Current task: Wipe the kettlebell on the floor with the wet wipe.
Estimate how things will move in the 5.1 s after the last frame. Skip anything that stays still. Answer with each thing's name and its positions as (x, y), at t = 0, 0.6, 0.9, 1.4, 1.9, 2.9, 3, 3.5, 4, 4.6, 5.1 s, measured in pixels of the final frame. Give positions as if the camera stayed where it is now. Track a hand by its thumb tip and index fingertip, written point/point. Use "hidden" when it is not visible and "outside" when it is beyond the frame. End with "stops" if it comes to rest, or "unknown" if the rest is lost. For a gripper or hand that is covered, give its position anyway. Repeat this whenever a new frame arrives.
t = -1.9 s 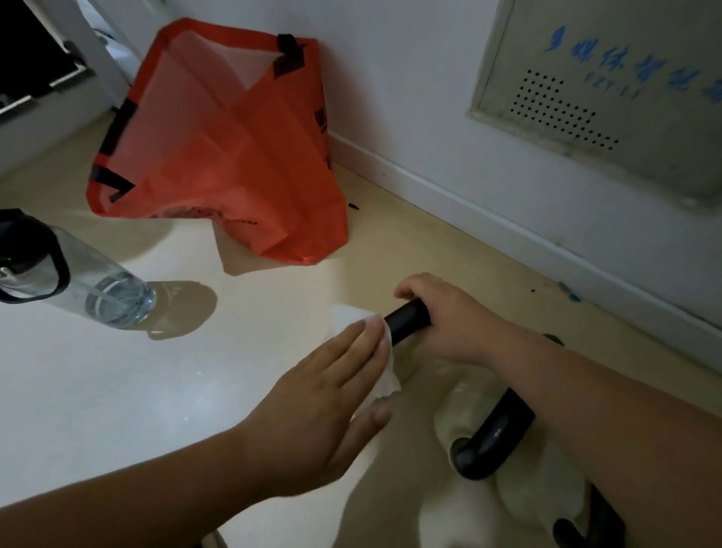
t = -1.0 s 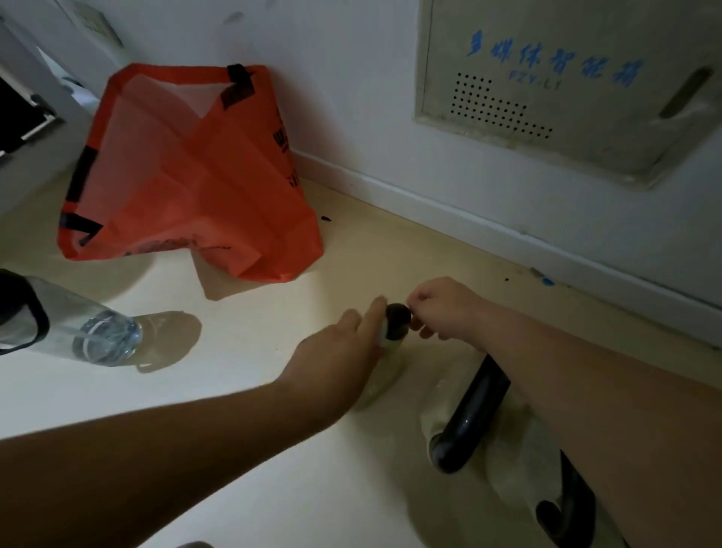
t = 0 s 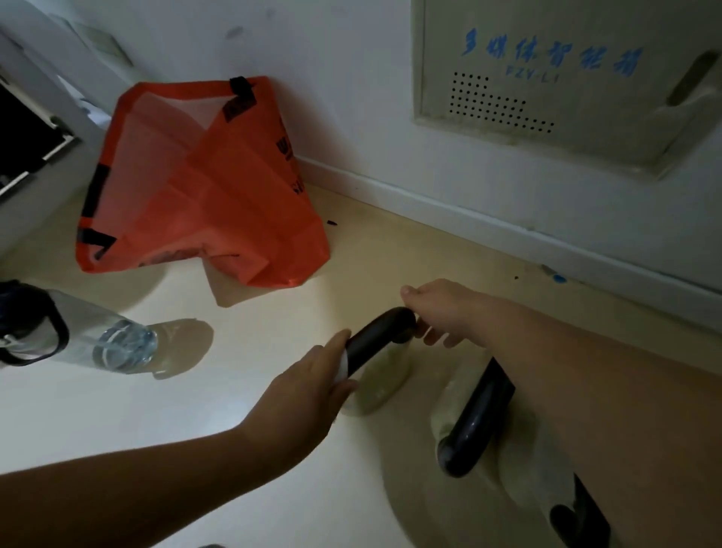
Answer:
white wet wipe: (342, 365) (362, 379) (322, 393) (318, 386) (339, 378) (348, 363) (392, 323) (423, 306) (350, 360) (348, 326) (342, 293)
pale green kettlebell with black handle: (376, 364) (371, 369) (361, 376) (365, 377) (375, 369) (376, 363) (364, 380) (372, 390) (376, 371) (365, 357) (350, 325)
left hand: (358, 382)/(354, 331) (383, 321)/(386, 340) (339, 401)/(331, 353) (335, 383)/(319, 344) (356, 381)/(349, 349) (360, 354)/(353, 336) (396, 322)/(381, 319) (404, 354)/(410, 329) (360, 381)/(345, 352) (349, 338)/(353, 328) (344, 323)/(343, 299)
right hand: (405, 285)/(409, 313) (374, 268)/(382, 297) (347, 306)/(370, 332) (352, 296)/(367, 324) (354, 286)/(355, 305) (393, 285)/(414, 317) (412, 293)/(426, 319) (458, 307)/(470, 322) (401, 341)/(375, 306) (386, 305)/(379, 293) (377, 268)/(383, 232)

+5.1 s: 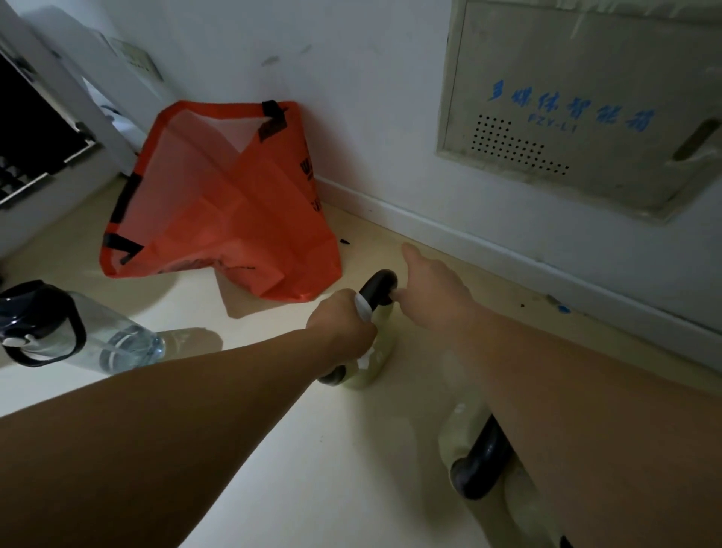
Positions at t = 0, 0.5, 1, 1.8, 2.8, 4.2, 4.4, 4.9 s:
white wet wipe: (363, 311) (366, 306) (476, 383) (473, 451) outside (401, 505) (330, 500) (348, 499)
pale green kettlebell with black handle: (474, 450) (474, 450) (474, 450) (490, 439) outside outside outside outside
left hand: (364, 340)/(364, 317) (369, 314)/(357, 300) (494, 377)/(474, 383) (485, 461)/(475, 443) outside (372, 528)/(389, 503) (331, 534)/(343, 495) (334, 525)/(334, 478)
right hand: (398, 289)/(403, 254) (406, 300)/(419, 306) (524, 363)/(511, 352) (511, 406)/(506, 376) outside/(436, 535) (440, 519)/(459, 512) (437, 522)/(461, 512) (447, 533)/(463, 523)

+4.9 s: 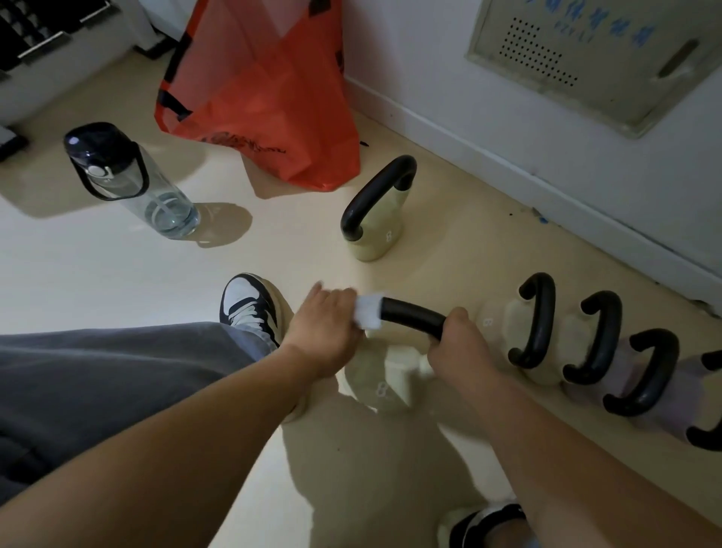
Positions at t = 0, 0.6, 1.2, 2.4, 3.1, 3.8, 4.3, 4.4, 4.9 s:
white wet wipe: (368, 311) (414, 293) (396, 320) hidden (416, 314) (341, 326) (428, 330) (386, 316) (400, 321)
pale green kettlebell with black handle: (390, 357) (403, 361) (392, 359) (392, 372) (389, 366) (386, 358) (390, 367) (386, 360) (392, 372)
left hand: (358, 324)/(357, 299) (392, 326)/(393, 272) (391, 341)/(391, 329) (419, 323)/(432, 309) (406, 309)/(401, 306) (367, 321)/(362, 328) (417, 321)/(420, 315) (382, 315)/(375, 310) (421, 322)/(436, 310)

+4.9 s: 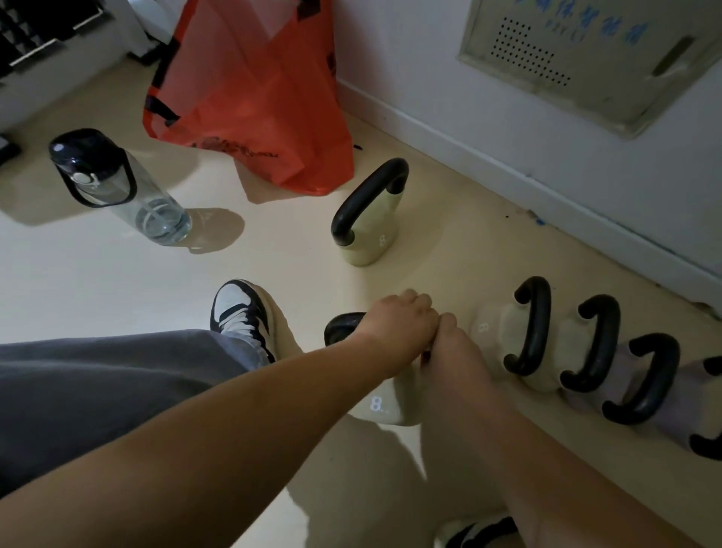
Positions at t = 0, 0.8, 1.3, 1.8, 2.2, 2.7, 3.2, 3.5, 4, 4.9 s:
white wet wipe: (391, 328) (414, 337) (372, 342) (458, 359) (413, 350) (416, 341) (419, 332) (412, 334) (400, 337) (396, 366)
pale green kettlebell with black handle: (384, 381) (398, 387) (394, 378) (420, 403) (414, 396) (399, 395) (399, 398) (398, 399) (415, 389) (406, 379)
left hand: (413, 328)/(428, 316) (401, 339)/(399, 328) (369, 364)/(371, 332) (438, 372)/(451, 342) (430, 352)/(422, 321) (415, 336)/(413, 339) (451, 379)/(427, 327) (412, 330)/(407, 328) (398, 382)/(386, 327) (408, 380)/(384, 328)
right hand: (424, 345)/(433, 336) (423, 354)/(423, 353) (413, 347)/(410, 332) (442, 375)/(440, 365) (412, 363)/(403, 355) (449, 341)/(410, 344) (438, 333)/(404, 350) (444, 331)/(401, 346) (435, 328)/(401, 345) (406, 307)/(393, 317)

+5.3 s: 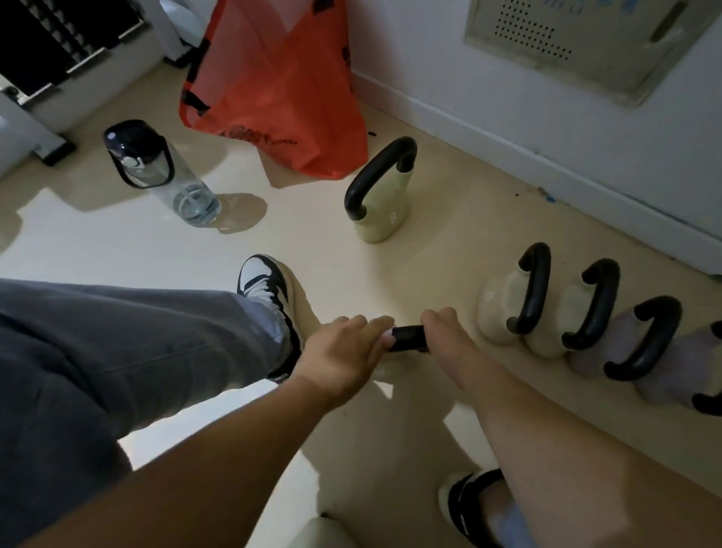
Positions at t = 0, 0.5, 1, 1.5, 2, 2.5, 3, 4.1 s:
white wet wipe: (387, 337) (421, 344) (429, 356) (442, 313) (399, 251) (413, 268) (383, 248) hidden
pale green kettlebell with black handle: (400, 353) (379, 407) (379, 407) (395, 349) (365, 311) (368, 311) (359, 317) (398, 332)
left hand: (388, 330)/(389, 323) (407, 282)/(423, 316) (415, 333)/(435, 314) (392, 329)/(374, 327) (359, 267)/(359, 265) (364, 275)/(358, 280) (363, 282)/(355, 278) (393, 348)/(395, 325)
right hand: (425, 315)/(427, 326) (430, 306)/(399, 349) (442, 305)/(411, 325) (452, 299)/(440, 308) (394, 243)/(383, 255) (411, 246)/(395, 264) (376, 239)/(368, 256) (411, 287)/(401, 283)

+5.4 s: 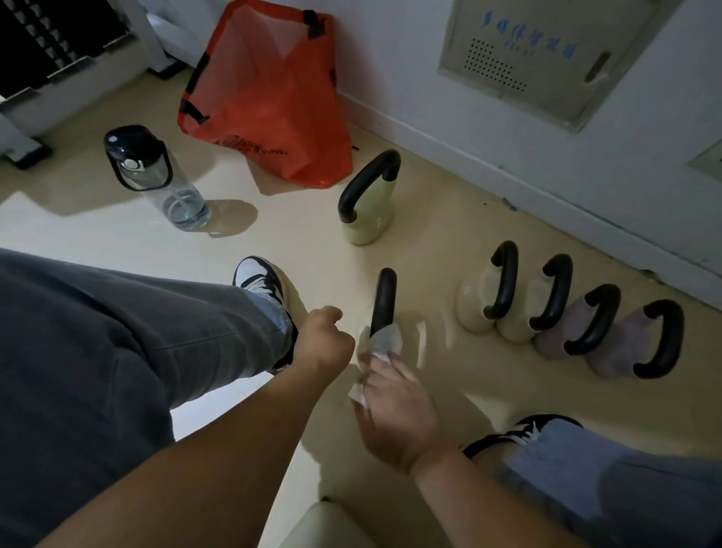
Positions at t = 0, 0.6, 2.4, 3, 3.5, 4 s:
white wet wipe: (378, 353) (395, 318) (416, 236) (445, 291) (439, 296) (408, 302)
pale green kettlebell with black handle: (386, 333) (382, 328) (396, 227) stops
cream kettlebell with black handle: (487, 290) (487, 290) (487, 290) (487, 290) (485, 289) (439, 333)
left hand: (335, 335)/(337, 312) (343, 304)/(351, 323) (367, 208)/(375, 213) (449, 270)/(461, 279) (443, 269)/(441, 282) (411, 286)/(399, 291)
right hand: (355, 384)/(351, 384) (405, 291)/(374, 313) (436, 217)/(426, 227) (542, 255)/(526, 270) (493, 270)/(492, 281) (436, 320)/(442, 328)

